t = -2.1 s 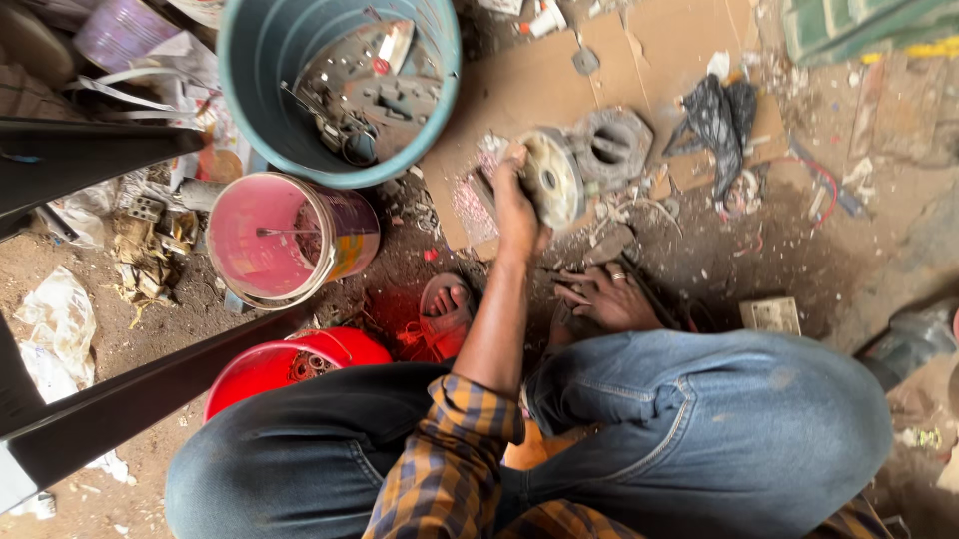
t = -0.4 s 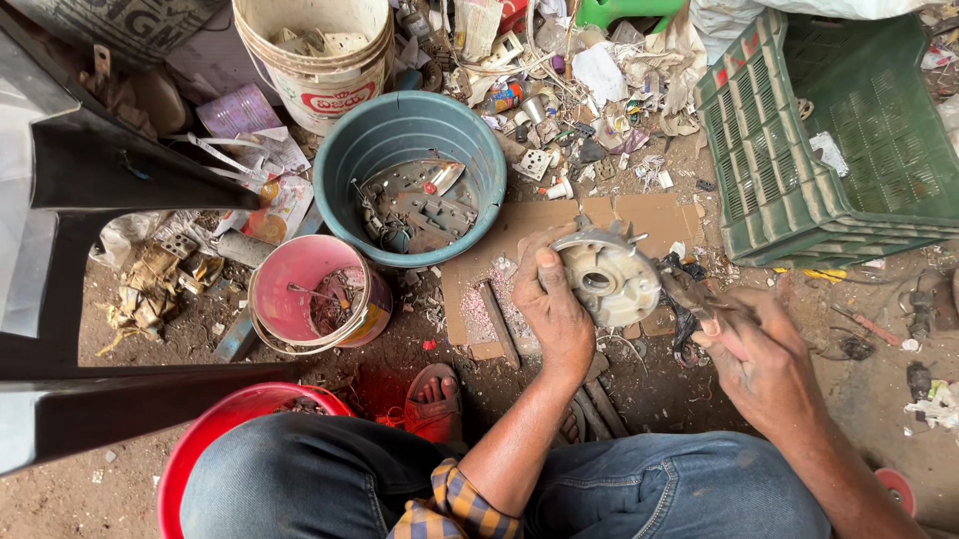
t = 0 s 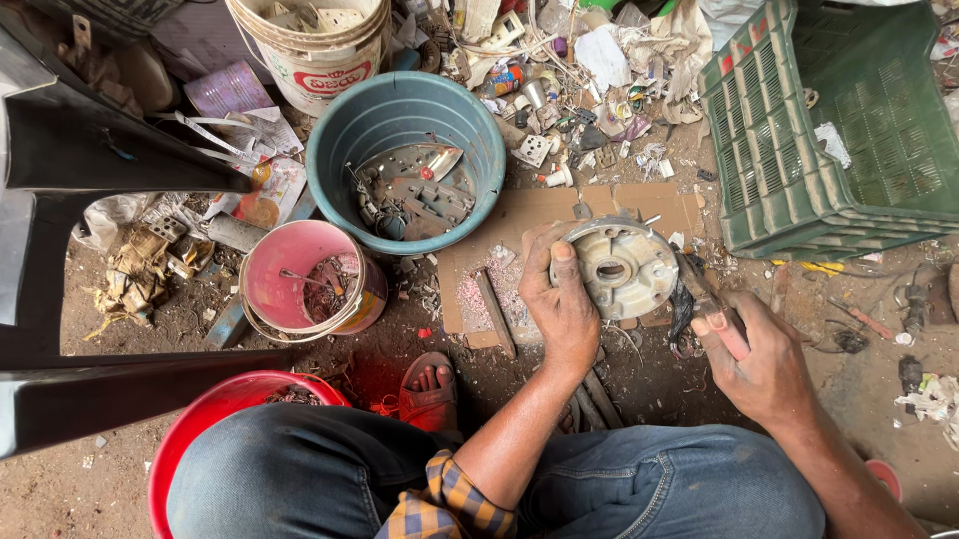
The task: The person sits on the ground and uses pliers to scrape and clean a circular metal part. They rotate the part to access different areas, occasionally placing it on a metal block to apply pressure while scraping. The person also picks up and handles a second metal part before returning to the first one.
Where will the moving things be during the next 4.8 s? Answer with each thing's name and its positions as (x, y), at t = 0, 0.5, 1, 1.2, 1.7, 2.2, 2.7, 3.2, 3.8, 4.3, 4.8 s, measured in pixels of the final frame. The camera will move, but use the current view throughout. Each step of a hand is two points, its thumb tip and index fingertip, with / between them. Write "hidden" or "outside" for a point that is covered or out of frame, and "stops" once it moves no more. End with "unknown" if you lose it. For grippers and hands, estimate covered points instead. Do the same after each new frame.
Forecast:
round whitish metal housing plate: (619, 269) (621, 273) (626, 283) (623, 279) (629, 277) (624, 273) (622, 267) (615, 267) (612, 267) (609, 265) (594, 265)
red-handled pliers: (712, 311) (715, 316) (717, 328) (722, 320) (731, 323) (729, 328) (712, 314) (699, 311) (691, 301) stops
left hand: (567, 244)/(584, 231) (566, 239)/(591, 239) (591, 229)/(630, 247) (569, 241)/(585, 242) (586, 247)/(600, 230) (574, 222)/(607, 236) (583, 258)/(585, 232) (569, 244)/(584, 237) (552, 250)/(579, 248) (549, 244)/(576, 250) (533, 248)/(562, 245)
right hand: (699, 322)/(718, 302) (719, 325)/(725, 313) (725, 325)/(745, 298) (713, 329)/(740, 316) (720, 333)/(732, 318) (734, 327)/(752, 300) (691, 330)/(680, 315) (684, 334)/(675, 321) (680, 331)/(674, 324) (679, 329)/(670, 327) (705, 340)/(699, 310)

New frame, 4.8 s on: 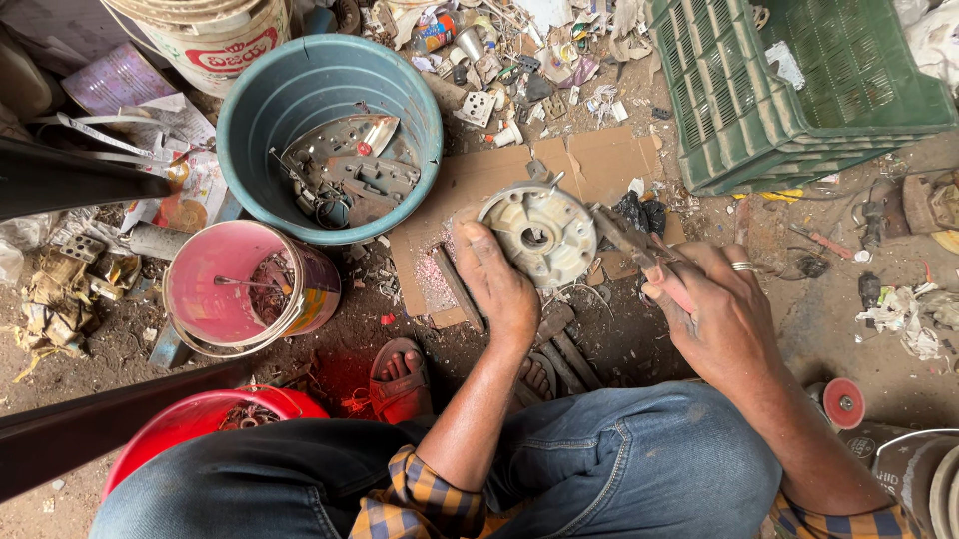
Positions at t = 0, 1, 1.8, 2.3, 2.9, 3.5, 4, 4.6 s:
round whitish metal housing plate: (539, 235) (554, 241) (563, 235) (571, 248) (568, 245) (563, 241) (571, 240) (571, 241)
red-handled pliers: (644, 262) (658, 265) (663, 263) (662, 242) (647, 251) (640, 256) (651, 249) (652, 249)
left hand: (470, 226)/(505, 217) (488, 230)/(516, 212) (509, 234)/(522, 216) (511, 236)/(534, 220) (512, 243)/(528, 223) (519, 246)/(523, 221) (523, 245)/(531, 220) (525, 251)/(530, 226)
right hand: (665, 298)/(656, 267) (670, 281)/(677, 262) (654, 281)/(651, 277) (659, 294)/(631, 277) (657, 308)/(635, 270) (655, 310)/(638, 274) (641, 274)/(661, 272) (659, 286)/(644, 258)

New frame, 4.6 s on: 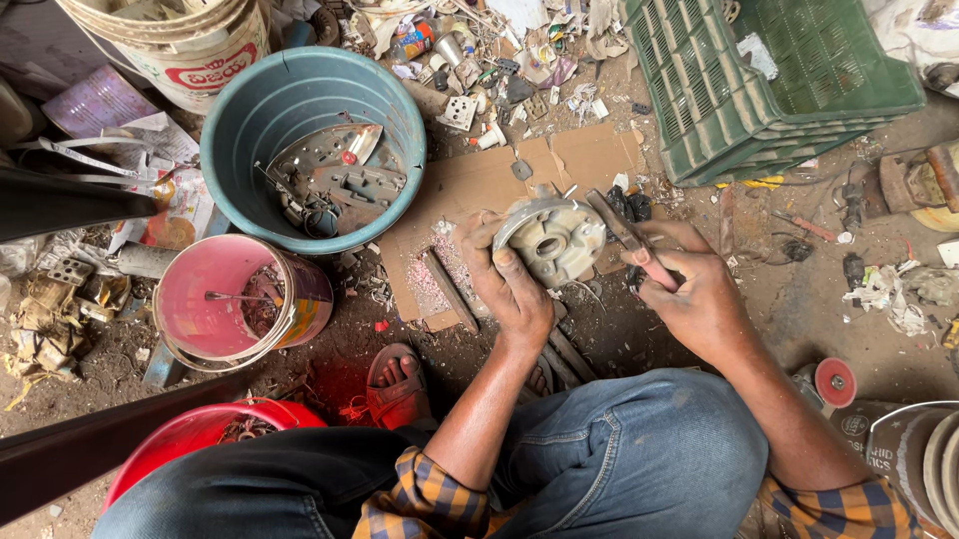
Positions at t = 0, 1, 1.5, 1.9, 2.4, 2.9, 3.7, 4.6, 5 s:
round whitish metal housing plate: (550, 243) (562, 247) (539, 240) (541, 244) (576, 292) (550, 266) (540, 240) (553, 253) (556, 252)
red-handled pliers: (632, 246) (632, 241) (635, 232) (638, 229) (677, 202) (709, 207) (619, 241) (624, 252) (626, 261)
left hand: (504, 255)/(510, 230) (531, 269)/(517, 237) (481, 228)/(507, 221) (477, 225)/(521, 216) (573, 241)/(612, 251) (537, 218)/(566, 227) (505, 216)/(508, 195) (509, 236)/(531, 217) (517, 223)/(551, 241)
right hand: (642, 282)/(626, 255) (647, 288)/(634, 254) (640, 273)/(627, 256) (643, 264)/(633, 264) (660, 251)/(653, 249) (691, 270)/(681, 228) (634, 293)/(623, 261) (635, 282)/(635, 258) (641, 285)/(637, 257)

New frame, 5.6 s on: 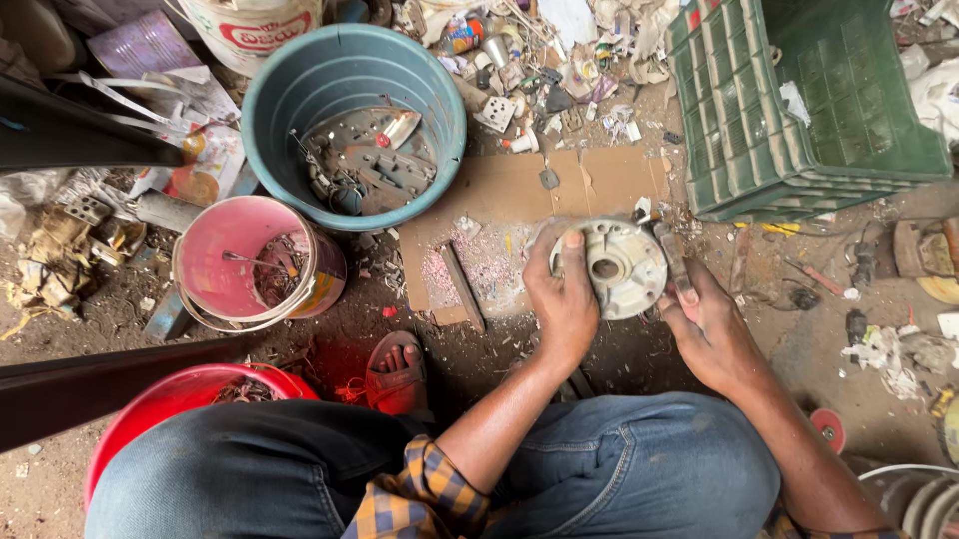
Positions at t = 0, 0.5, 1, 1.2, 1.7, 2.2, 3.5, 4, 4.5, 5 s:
round whitish metal housing plate: (613, 268) (609, 266) (609, 266) (608, 269) (627, 256) (620, 259) (632, 249) stops
red-handled pliers: (679, 277) (674, 276) (675, 271) (671, 270) (683, 271) (673, 271) (690, 268) (680, 265) (691, 281) (700, 279)
left hand: (575, 236)/(587, 233) (573, 231)/(586, 234) (574, 228)/(598, 234) (571, 232)/(592, 247) (667, 307)/(600, 194) (629, 307)/(596, 196) (633, 310)/(610, 192) (621, 284)/(587, 210) (623, 311)/(611, 189) (632, 309)/(614, 184)
right hand: (662, 302)/(669, 278) (661, 296)/(666, 273) (668, 291)/(685, 272) (674, 291)/(684, 275) (682, 290)/(697, 273) (682, 293)/(696, 263) (687, 297)/(696, 278) (676, 302)/(685, 284) (696, 296)/(707, 264) (705, 295)/(718, 253)

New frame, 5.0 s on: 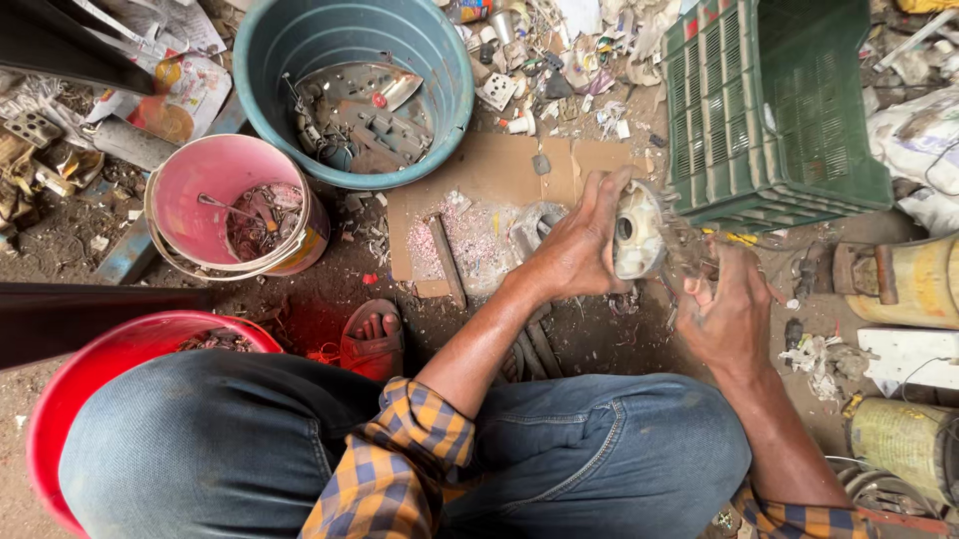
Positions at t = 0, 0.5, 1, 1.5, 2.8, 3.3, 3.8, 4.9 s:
round whitish metal housing plate: (635, 231) (640, 233) (645, 245) (644, 249) (654, 253) (633, 285) (643, 269) (623, 262)
red-handled pliers: (692, 266) (691, 257) (700, 270) (698, 277) (707, 280) (693, 298) (700, 284) (673, 272)
left hand: (627, 288)/(630, 165) (623, 296)/(621, 176) (651, 299)/(616, 190) (648, 301)/(622, 191) (630, 319)/(648, 191) (596, 327)/(661, 252) (611, 260)/(623, 275) (636, 301)/(611, 240)
right hand: (695, 282)/(712, 243) (685, 290)/(699, 251) (700, 289)/(693, 271) (699, 297)/(691, 280) (680, 282)/(701, 284) (656, 310)/(699, 274) (687, 294)/(713, 277) (670, 285)/(683, 282)

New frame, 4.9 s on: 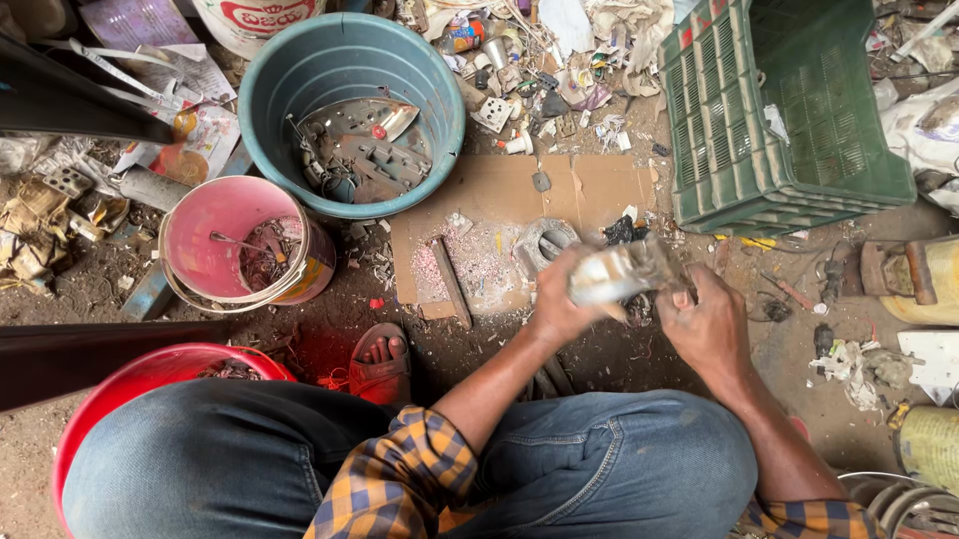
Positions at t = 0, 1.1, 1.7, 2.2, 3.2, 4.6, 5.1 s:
round whitish metal housing plate: (617, 273) (600, 309) (605, 268) (623, 258) (604, 252) (632, 261) (608, 247)
red-handled pliers: (671, 280) (656, 289) (669, 279) (683, 266) (673, 268) (692, 257) (676, 264)
left hand: (632, 311)/(605, 251) (599, 254)/(616, 286) (594, 257)/(581, 229) (617, 283)/(615, 235) (606, 251)/(577, 213) (620, 292)/(603, 227) (574, 223)/(593, 215)
right hand: (669, 293)/(682, 290) (672, 299)/(677, 278) (670, 281)/(678, 275) (679, 275)/(683, 274) (681, 273)/(685, 259) (692, 269)/(700, 256) (678, 266)/(682, 260)

